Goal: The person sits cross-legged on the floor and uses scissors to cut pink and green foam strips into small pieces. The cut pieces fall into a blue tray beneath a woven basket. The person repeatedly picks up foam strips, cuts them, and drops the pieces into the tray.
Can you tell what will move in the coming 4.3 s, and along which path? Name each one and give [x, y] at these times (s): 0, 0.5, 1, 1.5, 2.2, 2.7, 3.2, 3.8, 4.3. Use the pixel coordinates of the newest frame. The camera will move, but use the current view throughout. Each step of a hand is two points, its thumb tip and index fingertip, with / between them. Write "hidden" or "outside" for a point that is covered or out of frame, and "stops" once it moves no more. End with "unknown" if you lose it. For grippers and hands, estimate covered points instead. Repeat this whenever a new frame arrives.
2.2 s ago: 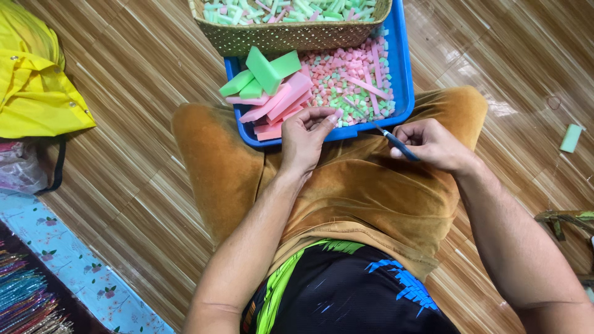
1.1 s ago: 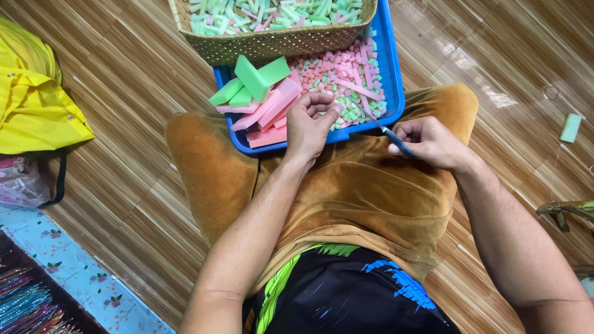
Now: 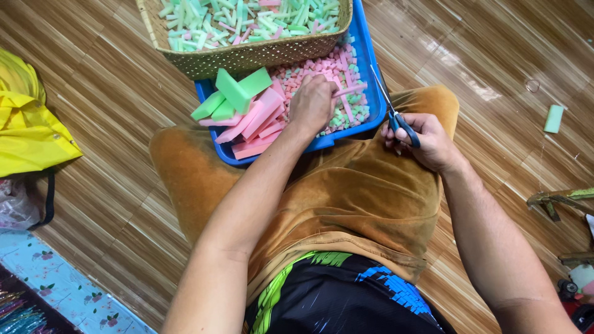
blue-handled scissors: [393, 113] [386, 117] [365, 137] [361, 137] [357, 141] [360, 134] [352, 142] stops
pink foam strip: [348, 91] [325, 88] [305, 120] [308, 126] [307, 127] [304, 130] stops
left hand: [337, 101]/[335, 94] [328, 105]/[324, 103] [302, 134]/[304, 129] [304, 138]/[307, 133] [305, 136]/[307, 133] [300, 141]/[301, 136] stops
right hand: [397, 132]/[388, 133] [390, 136]/[383, 135] [375, 156]/[380, 157] [369, 154]/[378, 156] [366, 159]/[373, 158] [368, 152]/[376, 154] [360, 161]/[370, 160] stops

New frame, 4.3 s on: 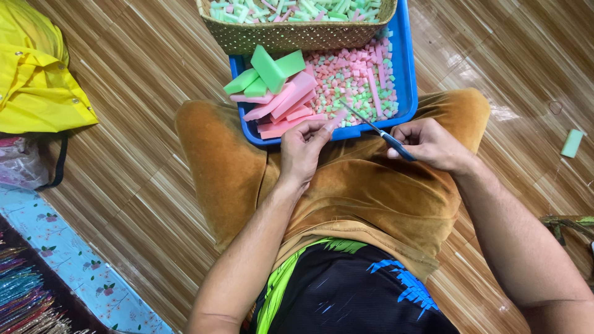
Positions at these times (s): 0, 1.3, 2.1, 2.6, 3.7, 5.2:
blue-handled scissors: [383, 135] [382, 136] [382, 135] [372, 139] stops
left hand: [331, 127]/[332, 125] [328, 124]/[323, 120] [327, 122]/[320, 123] [330, 122]/[324, 123] [331, 124]/[326, 120] [336, 116]/[332, 114]
right hand: [391, 153]/[397, 154] [386, 153]/[394, 156] [384, 152]/[393, 156] [379, 159]/[386, 161] stops

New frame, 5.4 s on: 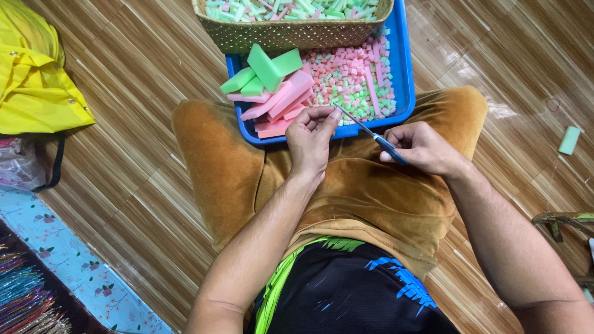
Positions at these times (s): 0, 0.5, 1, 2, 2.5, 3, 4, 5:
blue-handled scissors: [377, 137] [421, 121] [438, 105] [419, 111] [407, 122] [393, 134] [385, 137] [382, 133]
pink foam strip: [378, 65] [378, 65] [386, 52] [371, 72] [347, 88] [341, 108] [334, 113] [339, 108]
left hand: [337, 113]/[333, 111] [368, 98]/[366, 86] [396, 78]/[391, 62] [368, 85]/[365, 78] [342, 96]/[344, 92] [337, 115]/[338, 114] [330, 118]/[325, 118] [334, 114]/[329, 112]
right hand: [382, 156]/[392, 159] [419, 138]/[414, 137] [441, 125]/[429, 127] [418, 129]/[413, 128] [407, 142]/[411, 142] [396, 155]/[401, 153] [391, 155]/[395, 157] [385, 152]/[390, 152]

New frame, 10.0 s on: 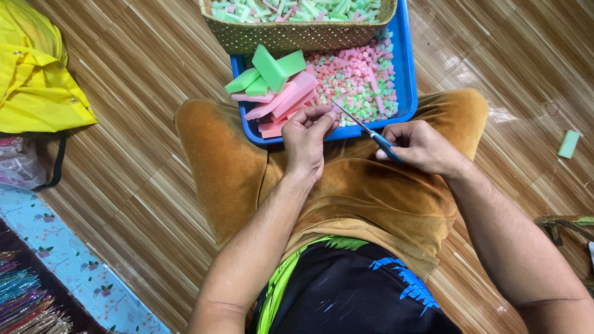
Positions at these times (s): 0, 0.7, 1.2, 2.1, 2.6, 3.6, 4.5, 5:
blue-handled scissors: [374, 135] [370, 136] [419, 126] [434, 117] [413, 124] [384, 135] stops
pink foam strip: [376, 90] [376, 90] [376, 90] [385, 61] [357, 74] [345, 107] [343, 110] [341, 110]
left hand: [331, 113]/[329, 108] [333, 113]/[326, 108] [357, 91]/[358, 77] [380, 74]/[380, 64] [354, 83]/[353, 71] [341, 115]/[337, 109] [342, 115]/[336, 113] [337, 113]/[335, 110]
right hand: [379, 155]/[385, 156] [377, 157]/[387, 159] [419, 142]/[424, 148] [433, 134]/[430, 139] [413, 140]/[415, 145] [387, 152]/[395, 157] [383, 157]/[389, 161] [385, 157]/[390, 161]

